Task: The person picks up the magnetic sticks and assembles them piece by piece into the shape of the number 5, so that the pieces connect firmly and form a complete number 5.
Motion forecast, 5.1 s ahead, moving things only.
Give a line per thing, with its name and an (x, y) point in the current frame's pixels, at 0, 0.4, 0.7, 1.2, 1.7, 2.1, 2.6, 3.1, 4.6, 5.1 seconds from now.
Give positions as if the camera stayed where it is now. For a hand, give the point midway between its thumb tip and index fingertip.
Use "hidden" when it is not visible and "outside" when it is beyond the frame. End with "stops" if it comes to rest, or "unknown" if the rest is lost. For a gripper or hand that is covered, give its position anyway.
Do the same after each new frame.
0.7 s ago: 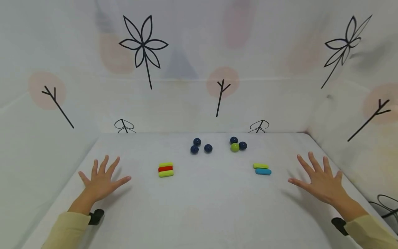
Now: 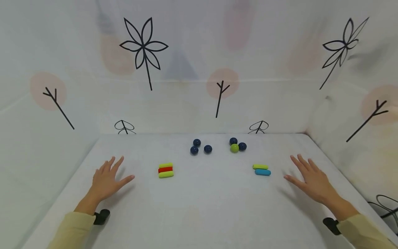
lime-yellow magnetic stick: (166, 165) (166, 165) (166, 165) (166, 165) (166, 165) (166, 165) (166, 165) (167, 165) (178, 162) (189, 165)
left hand: (133, 168) (139, 165) (142, 164) (150, 161) (158, 162) (163, 162) (167, 164) (169, 165) (181, 163) (192, 166)
right hand: (295, 167) (290, 166) (288, 167) (285, 165) (279, 162) unknown

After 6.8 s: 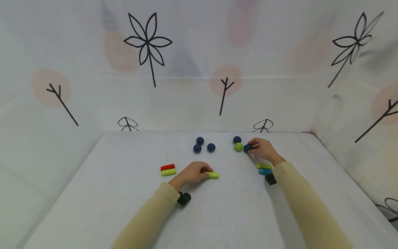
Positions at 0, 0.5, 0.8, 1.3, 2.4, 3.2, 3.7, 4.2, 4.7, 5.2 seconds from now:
dark blue magnetic ball: (248, 148) (247, 149) (244, 154) (239, 163) (230, 174) stops
left hand: (217, 175) (217, 176) (218, 176) (217, 176) (219, 174) (222, 175) (214, 170) (204, 165) (199, 155) (202, 149)
right hand: (255, 148) (254, 151) (251, 156) (246, 165) (237, 174) stops

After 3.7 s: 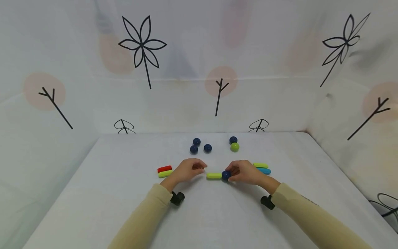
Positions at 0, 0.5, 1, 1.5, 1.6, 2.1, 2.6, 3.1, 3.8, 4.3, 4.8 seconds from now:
dark blue magnetic ball: (194, 149) (194, 149) (194, 149) (194, 149) (194, 149) (194, 149) (195, 153) (193, 156) (198, 166) (202, 174) (202, 175)
left hand: (211, 171) (201, 165) (196, 156) (198, 150) (199, 149) (201, 149) (201, 152) (200, 156) (205, 166) (209, 174) (208, 174)

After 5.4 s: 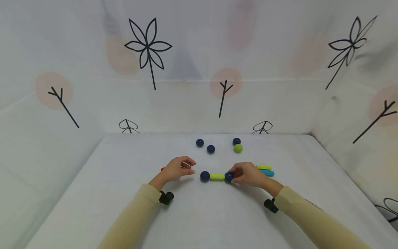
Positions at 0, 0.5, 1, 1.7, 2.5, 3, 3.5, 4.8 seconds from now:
red magnetic stick: (162, 169) (162, 169) (162, 169) (171, 168) (174, 165) (181, 163) (186, 169) (203, 188)
left hand: (200, 169) (187, 164) (177, 165) (174, 169) (179, 165) (186, 160) (192, 166) (209, 179)

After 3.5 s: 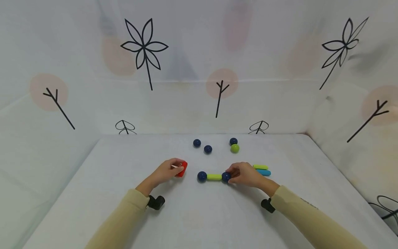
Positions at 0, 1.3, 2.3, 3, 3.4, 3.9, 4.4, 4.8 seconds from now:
red magnetic stick: (182, 169) (199, 187) (203, 187) (203, 187) (204, 187) (203, 187) (204, 185) (206, 183)
lime green magnetic ball: (234, 148) (234, 148) (234, 148) (234, 148) (235, 148) (236, 158) (233, 162) (230, 164)
left hand: (189, 167) (206, 179) (209, 178) (209, 178) (209, 178) (209, 178) (210, 177) (212, 175)
right hand: (233, 179) (233, 179) (236, 170) (240, 153) (242, 150) (241, 159) (238, 163) (235, 165)

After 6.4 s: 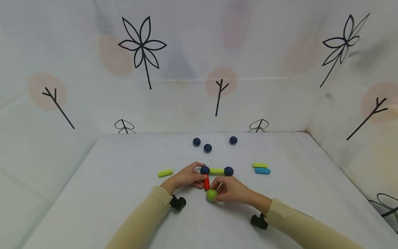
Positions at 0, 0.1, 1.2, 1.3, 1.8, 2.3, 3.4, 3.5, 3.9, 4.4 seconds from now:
right hand: (218, 196) (217, 196) (232, 188) (233, 188) (241, 186) (251, 182) (267, 175) (268, 175) (270, 175) (271, 180)

